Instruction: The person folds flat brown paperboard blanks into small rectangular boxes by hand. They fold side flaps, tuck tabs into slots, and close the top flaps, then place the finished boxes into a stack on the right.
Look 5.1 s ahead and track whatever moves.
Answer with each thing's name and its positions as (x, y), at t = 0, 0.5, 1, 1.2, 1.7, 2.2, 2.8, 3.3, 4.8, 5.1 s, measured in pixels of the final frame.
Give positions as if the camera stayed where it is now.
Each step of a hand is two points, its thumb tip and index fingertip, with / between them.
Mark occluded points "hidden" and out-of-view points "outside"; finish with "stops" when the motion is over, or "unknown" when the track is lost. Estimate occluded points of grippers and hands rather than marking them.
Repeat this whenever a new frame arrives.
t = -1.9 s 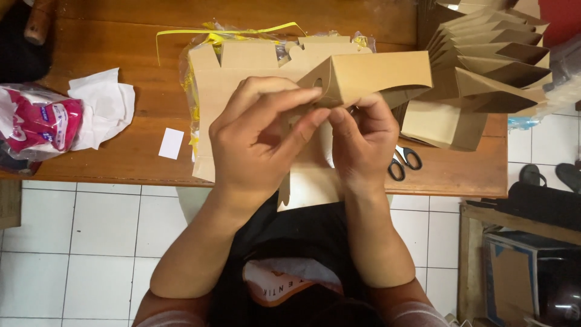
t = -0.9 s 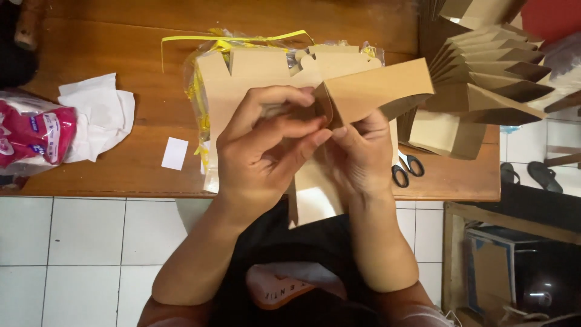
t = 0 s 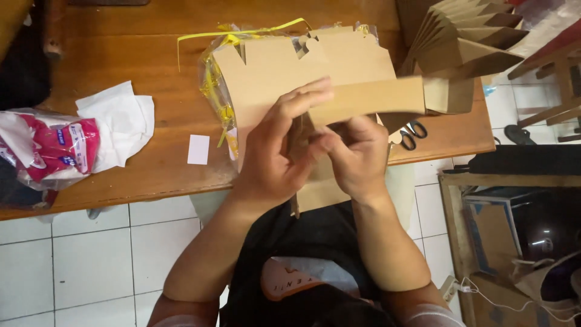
brown paperboard box: (329, 132) (325, 144) (356, 126) (349, 112) (338, 130) (336, 135) (330, 136) (329, 135) (325, 130) (326, 131)
left hand: (328, 142)/(327, 94) (314, 122)/(311, 96) (311, 78)/(297, 28) (279, 68)/(264, 24) (299, 79)/(282, 49) (286, 80)/(279, 59) (289, 78)/(286, 56) (288, 75)/(287, 57) (283, 72)/(283, 64) (282, 72)/(282, 67)
right hand: (319, 130)/(329, 139) (312, 123)/(321, 124) (360, 111)/(352, 86) (405, 51)/(411, 25) (357, 47)/(361, 44) (365, 68)/(361, 47) (369, 78)/(364, 58) stops

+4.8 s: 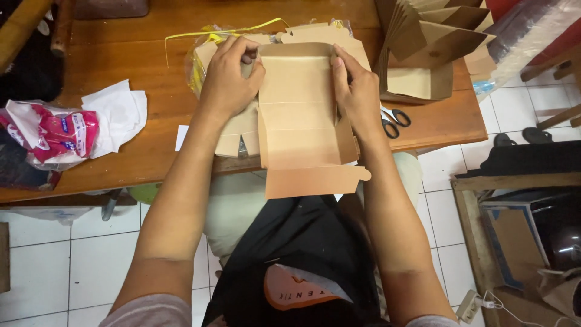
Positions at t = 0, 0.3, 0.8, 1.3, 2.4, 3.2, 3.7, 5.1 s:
brown paperboard box: (301, 118) (303, 118) (304, 117) (304, 120) (308, 123) (303, 110) (296, 106) (312, 109)
left hand: (257, 63)/(258, 57) (256, 63)/(256, 59) (258, 63)/(257, 58) (257, 63)/(259, 52) (261, 67)/(259, 52) (260, 61)/(263, 41) (251, 44)/(258, 30) (275, 82)/(271, 52)
right hand: (337, 62)/(333, 47) (339, 63)/(334, 47) (341, 62)/(336, 46) (336, 63)/(336, 43) (336, 61)/(332, 36) (334, 64)/(334, 37) (340, 57)/(333, 39) (319, 72)/(319, 47)

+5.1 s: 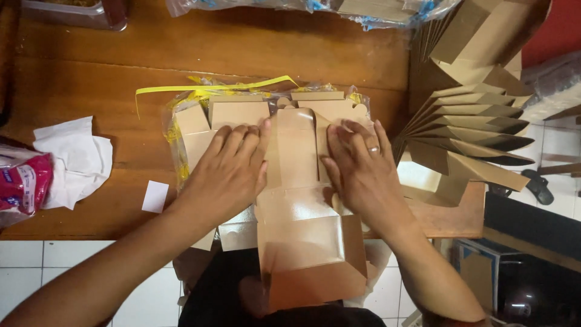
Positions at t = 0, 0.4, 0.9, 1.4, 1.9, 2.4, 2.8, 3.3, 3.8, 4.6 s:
brown paperboard box: (301, 207) (305, 206) (301, 204) (305, 203) (323, 204) (324, 163) (321, 135) (328, 136) (320, 142) (312, 136)
left hand: (267, 165)/(269, 127) (268, 166)/(273, 122) (277, 154)/(276, 110) (286, 158)/(283, 113) (253, 176)/(275, 172) (288, 175)/(272, 132) (262, 150)/(253, 154) (277, 156)/(274, 135) (364, 235)/(356, 196) (308, 198)/(312, 195)
right hand: (320, 161)/(328, 127) (318, 150)/(321, 115) (313, 150)/(310, 107) (344, 170)/(359, 117) (391, 197)/(356, 192) (362, 177)/(381, 176) (395, 134)/(388, 111) (366, 161)/(377, 131) (375, 172)/(381, 140) (358, 176)/(343, 161)

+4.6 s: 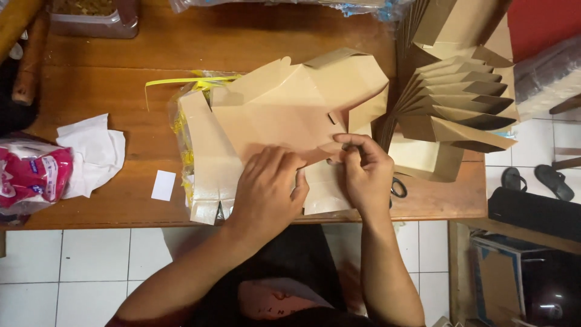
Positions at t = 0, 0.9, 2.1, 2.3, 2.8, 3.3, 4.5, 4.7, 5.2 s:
brown paperboard box: (300, 114) (334, 110) (300, 111) (296, 112) (298, 124) (296, 120) (292, 117) (285, 108) (335, 121)
left hand: (300, 171)/(302, 167) (312, 152)/(320, 147) (302, 146)/(310, 140) (293, 147)/(304, 148) (296, 162)/(307, 154) (296, 147)/(301, 140) (310, 154)/(318, 127) (316, 152)/(335, 129) (319, 239)/(315, 180)
right hand: (348, 152)/(332, 138) (322, 168)/(337, 149) (339, 166)/(320, 151) (334, 171)/(319, 155) (317, 164)/(317, 167) (324, 164)/(316, 158) (323, 162)/(326, 147) (326, 160)/(338, 135) (371, 123)/(372, 122)

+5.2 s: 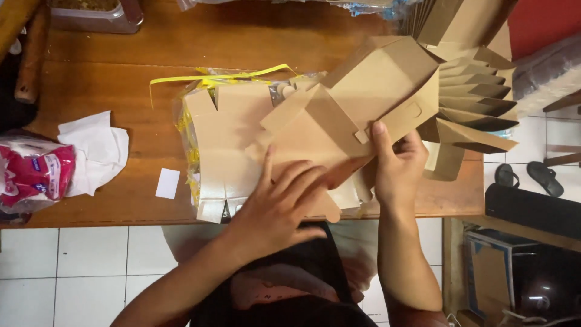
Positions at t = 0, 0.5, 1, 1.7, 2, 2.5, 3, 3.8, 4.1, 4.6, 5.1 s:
brown paperboard box: (343, 123) (343, 119) (329, 121) (315, 115) (318, 115) (317, 112) (312, 112) (297, 105) (310, 104) (289, 118) (281, 122)
left hand: (327, 239)/(324, 182) (313, 191)/(311, 180) (299, 169)/(293, 173) (299, 187)/(292, 186) (283, 183)/(279, 178) (287, 165)/(292, 148) (298, 200)/(315, 201) (335, 155)/(323, 170) (342, 163)/(337, 148) (348, 172)/(337, 170) (349, 172)/(342, 157)
right hand: (379, 125)/(379, 124) (319, 187)/(324, 164) (329, 172)/(330, 167) (345, 206)/(322, 182) (342, 187)/(334, 178) (341, 159)/(350, 135) (378, 179)/(390, 169) (354, 183)/(352, 150) (339, 192)/(349, 175) (348, 179)/(362, 176) (353, 161)/(370, 162)

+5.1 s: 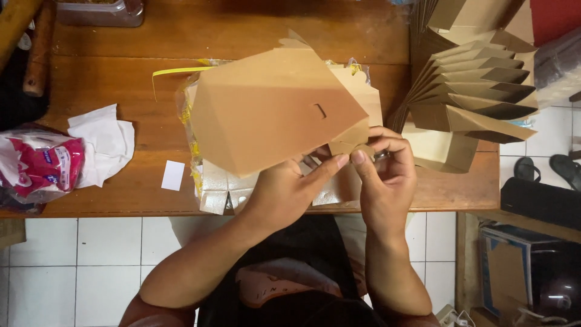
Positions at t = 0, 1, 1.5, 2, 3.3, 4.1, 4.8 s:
brown paperboard box: (281, 111) (284, 121) (278, 118) (323, 115) (345, 151) (338, 163) (337, 166)
left hand: (350, 161)/(345, 146) (358, 148)/(359, 139) (343, 161)/(347, 152) (325, 159)/(342, 153) (332, 135)/(341, 123) (331, 134)/(337, 110) (347, 153)/(360, 128)
right hand: (356, 151)/(374, 151) (357, 144)/(373, 138) (354, 152)/(362, 143) (391, 147)/(385, 130) (373, 150)/(388, 119) (403, 162)/(381, 132) (369, 138)/(380, 124)

